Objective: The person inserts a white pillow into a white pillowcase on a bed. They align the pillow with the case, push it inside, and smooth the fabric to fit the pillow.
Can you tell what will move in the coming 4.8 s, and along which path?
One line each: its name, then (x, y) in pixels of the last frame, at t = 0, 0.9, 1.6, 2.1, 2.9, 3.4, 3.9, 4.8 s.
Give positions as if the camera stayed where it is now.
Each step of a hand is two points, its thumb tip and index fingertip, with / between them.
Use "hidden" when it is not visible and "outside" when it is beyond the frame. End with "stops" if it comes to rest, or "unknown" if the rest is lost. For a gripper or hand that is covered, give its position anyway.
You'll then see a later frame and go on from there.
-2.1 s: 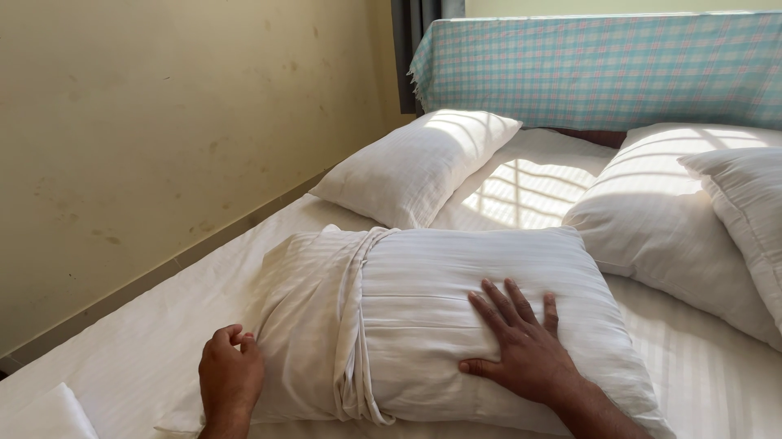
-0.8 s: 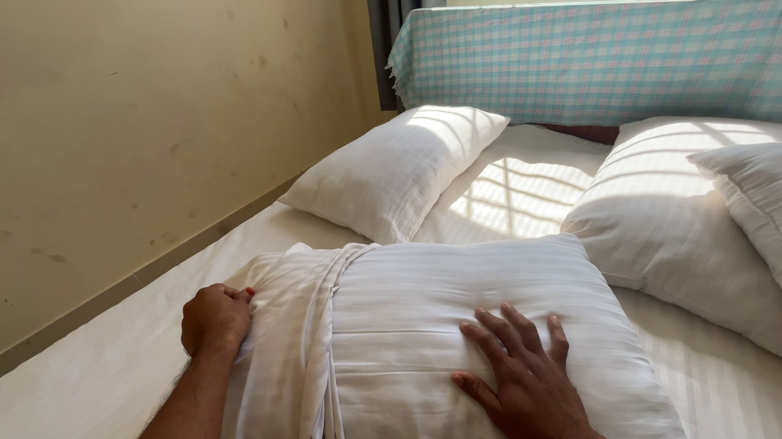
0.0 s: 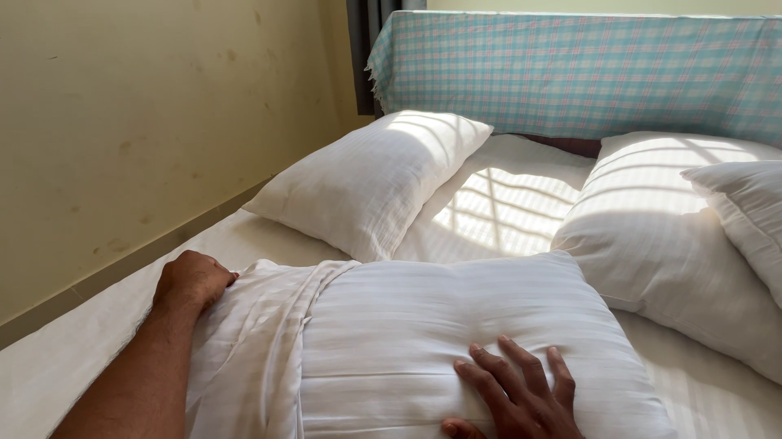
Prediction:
white striped pillow: (440, 360) (447, 373) (468, 389) (469, 386) (461, 383) (445, 362) (453, 373) (492, 379)
white striped pillowcase: (254, 351) (235, 366) (247, 371) (237, 379) (216, 395) (210, 382) (226, 376) (226, 372)
left hand: (237, 271)/(214, 281) (172, 299)/(145, 307) (131, 421)/(134, 428) unknown
right hand: (448, 421)/(465, 361) (456, 422)/(468, 357) (467, 426)/(479, 366) (467, 415)/(476, 356) (464, 414)/(474, 352) (467, 416)/(481, 361) (470, 420)/(477, 355) (626, 345)/(641, 322)

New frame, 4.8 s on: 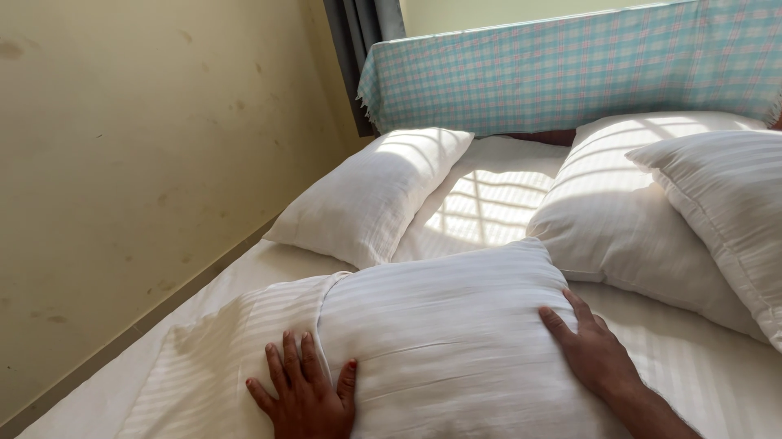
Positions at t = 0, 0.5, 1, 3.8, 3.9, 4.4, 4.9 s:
white striped pillow: (440, 350) (432, 352) (422, 347) (478, 347) (482, 343) (482, 342) (488, 344)
white striped pillowcase: (238, 363) (233, 377) (222, 380) (296, 380) (296, 380) (309, 374) (312, 384)
left hand: (352, 359)/(305, 332) (260, 363)/(225, 368) (261, 354)/(238, 381) outside outside outside outside
right hand: (545, 311)/(570, 291) (555, 297)/(583, 293) (532, 304)/(549, 320) (542, 294)/(572, 277) stops

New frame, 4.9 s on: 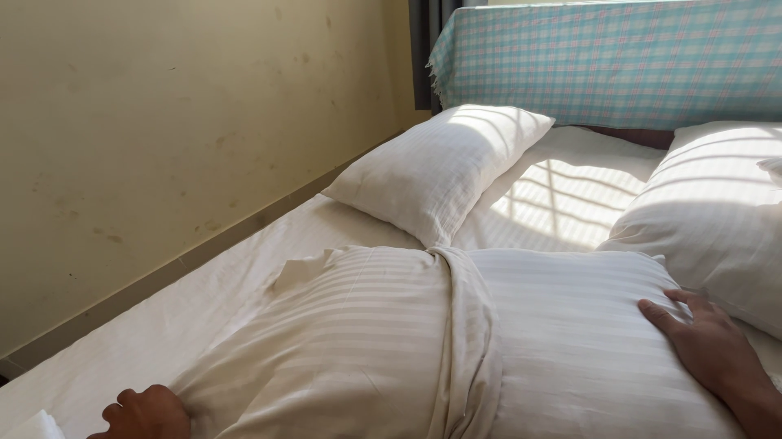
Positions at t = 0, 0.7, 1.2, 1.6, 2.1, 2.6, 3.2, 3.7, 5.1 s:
white striped pillow: (560, 348) (556, 369) (567, 384) (564, 372) stops
white striped pillowcase: (354, 348) (345, 360) (341, 368) (338, 368) (335, 364) (332, 372) (326, 369) (330, 361) (321, 355)
left hand: (160, 394)/(143, 392) (341, 358)/(318, 366) (385, 431)/(356, 424) (355, 392)/(333, 398) (373, 431)/outside (338, 432)/(316, 413) outside/(330, 427) outside/(355, 415) outside/(359, 389)
right hand: (642, 302)/(674, 295) (561, 343)/(575, 306) outside/(549, 357) (528, 431)/(547, 326) (528, 425)/(547, 323) (528, 419)/(548, 325) (534, 430)/(552, 327) outside/(540, 336) outside/(521, 435)

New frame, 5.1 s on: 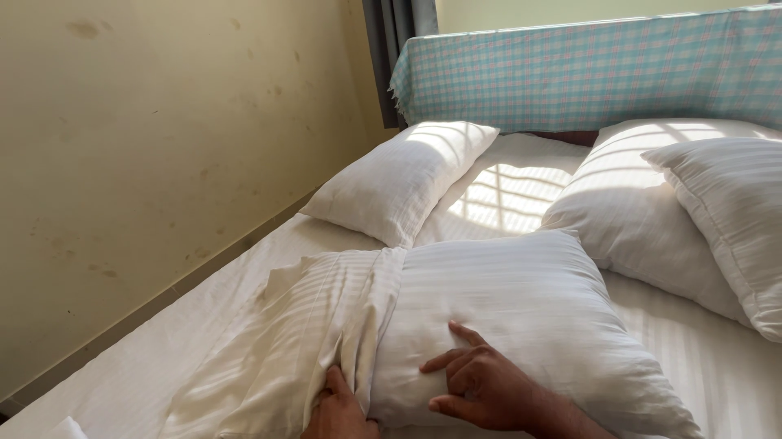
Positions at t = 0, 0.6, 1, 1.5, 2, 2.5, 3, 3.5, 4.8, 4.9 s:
white striped pillow: (479, 332) (481, 333) (479, 335) (475, 328) (465, 320) (459, 315) (470, 317) (477, 327) (461, 321) (463, 320)
white striped pillowcase: (296, 344) (303, 342) (302, 345) (301, 340) (294, 335) (289, 328) (305, 312) (304, 316) (291, 326) (293, 327)
left hand: (383, 428)/(329, 368) (401, 370)/(361, 334) (362, 370)/(353, 354) (353, 333)/(339, 321) (344, 311)/(328, 305) (379, 320)/(341, 301) (383, 329)/(347, 304) (385, 325)/(348, 306) (384, 382)/(331, 325) (366, 387)/(326, 330)
right hand: (439, 402)/(452, 383) (612, 287)/(644, 295) (479, 326)/(483, 287) (479, 332)/(487, 291) (479, 334)/(485, 292) (415, 302)/(423, 275) (475, 246)/(485, 248) (591, 255)/(616, 275) (510, 393)/(485, 309) (505, 382)/(487, 307)

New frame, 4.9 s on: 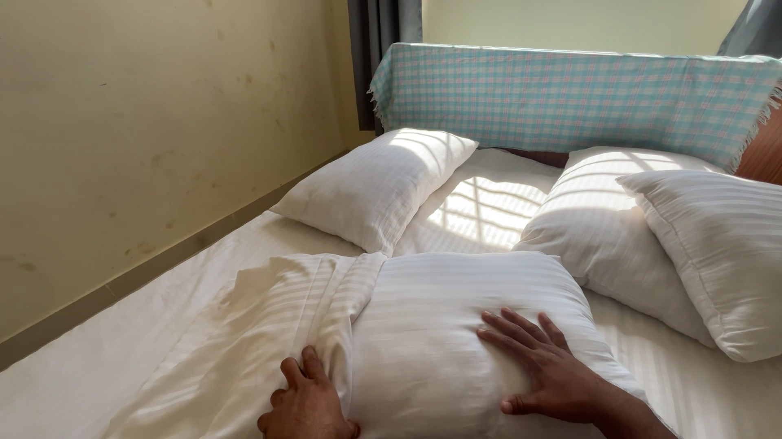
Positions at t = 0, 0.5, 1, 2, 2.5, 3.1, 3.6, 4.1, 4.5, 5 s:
white striped pillow: (455, 346) (456, 350) (460, 355) (460, 354) (456, 351) (453, 346) (460, 351) (457, 348) (453, 342) (440, 335)
white striped pillowcase: (264, 346) (258, 358) (260, 366) (267, 365) (265, 365) (266, 359) (269, 364) (270, 357) (269, 353) (271, 346)
left hand: (344, 418)/(301, 351) (316, 410)/(296, 360) (306, 414)/(259, 418) (244, 371)/(231, 380) (258, 346)/(252, 360) (210, 342)/(207, 355) (207, 433)/(194, 424) (269, 336)/(255, 346) (267, 301)/(260, 319) (266, 302)/(255, 312)
right hand: (499, 417)/(479, 333) (487, 396)/(475, 328) (446, 365)/(450, 321) (419, 385)/(424, 327) (416, 386)/(422, 327) (414, 384)/(423, 326) (417, 384)/(423, 326) (416, 385)/(424, 329) (413, 387)/(424, 330) (408, 390)/(420, 333)

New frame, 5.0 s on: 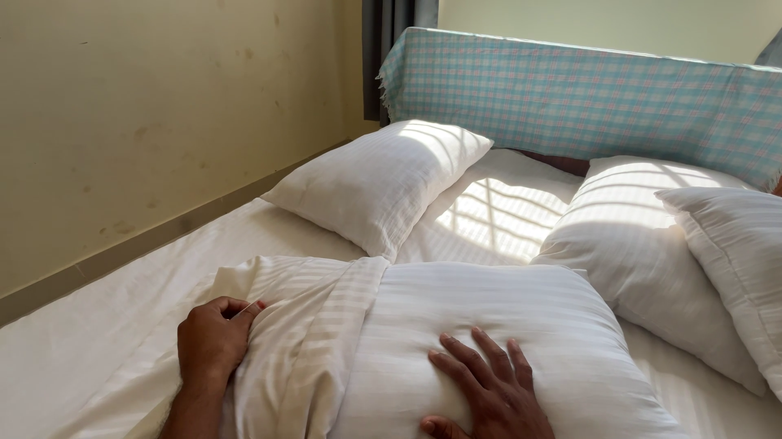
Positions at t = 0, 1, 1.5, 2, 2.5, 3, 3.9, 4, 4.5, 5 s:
white striped pillow: (464, 357) (466, 346) (462, 347) (459, 336) (471, 324) (471, 323) (470, 318) (467, 318) (473, 327) (476, 336)
white striped pillowcase: (263, 351) (269, 342) (270, 344) (267, 336) (299, 329) (294, 328) (294, 323) (293, 323) (294, 327) (281, 336)
left hand: (261, 300)/(246, 310) (255, 271)/(247, 273) (267, 285)/(259, 296) (293, 288)/(266, 294) (284, 250)/(274, 259) (236, 237)/(225, 238) (284, 252)/(262, 258) (283, 259)/(265, 262) (295, 264)/(267, 280) (285, 286)/(260, 302)
right hand: (424, 421)/(439, 351) (436, 405)/(437, 361) (428, 406)/(435, 358) (378, 277)/(393, 273) (386, 282)/(400, 270) (384, 283)/(397, 268) (386, 283)/(398, 269) (386, 283)/(398, 269) (389, 282)/(402, 271) (392, 283)/(405, 273)

